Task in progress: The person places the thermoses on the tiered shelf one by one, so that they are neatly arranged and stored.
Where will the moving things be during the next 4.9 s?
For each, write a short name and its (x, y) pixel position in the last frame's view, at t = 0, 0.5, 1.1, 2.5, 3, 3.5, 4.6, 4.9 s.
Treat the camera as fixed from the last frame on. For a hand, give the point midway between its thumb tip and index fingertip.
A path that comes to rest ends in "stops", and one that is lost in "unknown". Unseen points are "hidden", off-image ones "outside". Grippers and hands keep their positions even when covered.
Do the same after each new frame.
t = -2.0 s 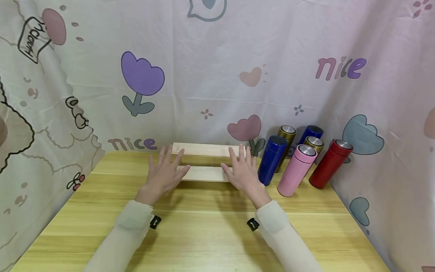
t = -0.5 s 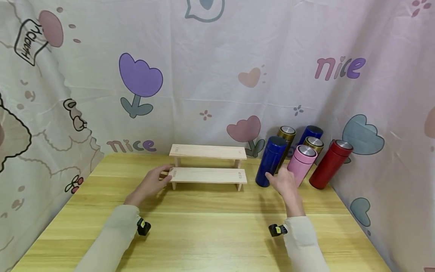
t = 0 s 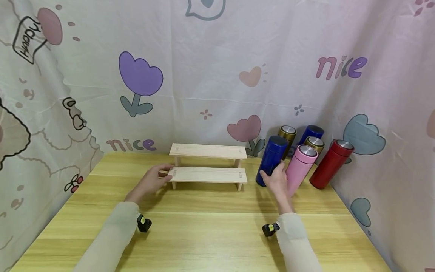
blue thermos: (272, 160) (272, 160) (271, 161) (268, 157) (268, 155) (266, 151) (245, 140) (241, 139)
right hand: (269, 166) (268, 168) (267, 168) (264, 165) (264, 163) (260, 160) (240, 149) (236, 147)

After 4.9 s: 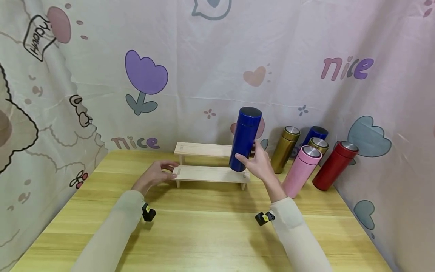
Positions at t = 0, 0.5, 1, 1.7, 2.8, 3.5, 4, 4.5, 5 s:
blue thermos: (245, 138) (240, 137) (237, 135) (228, 129) (207, 124) (196, 122) (193, 122) stops
right hand: (239, 147) (234, 146) (230, 144) (221, 138) (200, 132) (191, 130) (187, 131) stops

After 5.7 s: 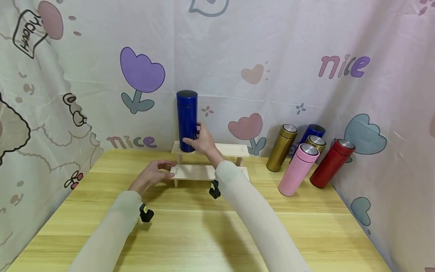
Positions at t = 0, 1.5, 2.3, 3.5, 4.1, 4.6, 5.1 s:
right hand: (185, 131) (218, 159) (242, 168) (289, 176) (302, 180) (303, 183) (301, 185)

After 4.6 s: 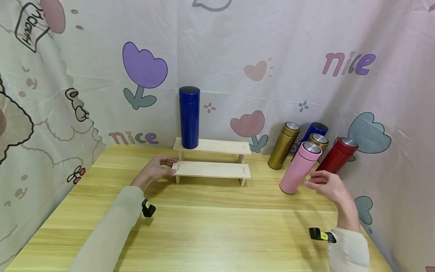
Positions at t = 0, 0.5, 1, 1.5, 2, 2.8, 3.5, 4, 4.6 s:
pink thermos: (300, 167) (300, 167) (300, 167) (300, 167) (301, 167) (301, 167) (297, 162) (292, 163) (288, 163)
right hand: (305, 181) (303, 183) (297, 184) (293, 184) (290, 183) (291, 182) (287, 178) (281, 178) (277, 178)

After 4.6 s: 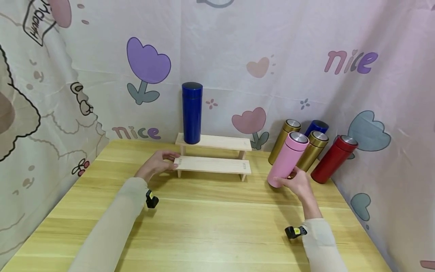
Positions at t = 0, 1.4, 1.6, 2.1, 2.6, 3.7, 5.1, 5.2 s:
pink thermos: (288, 159) (270, 143) (267, 141) (260, 138) (256, 134) (248, 126) (231, 117) (229, 116)
right hand: (277, 174) (259, 160) (256, 159) (249, 154) (245, 151) (238, 143) (223, 133) (222, 133)

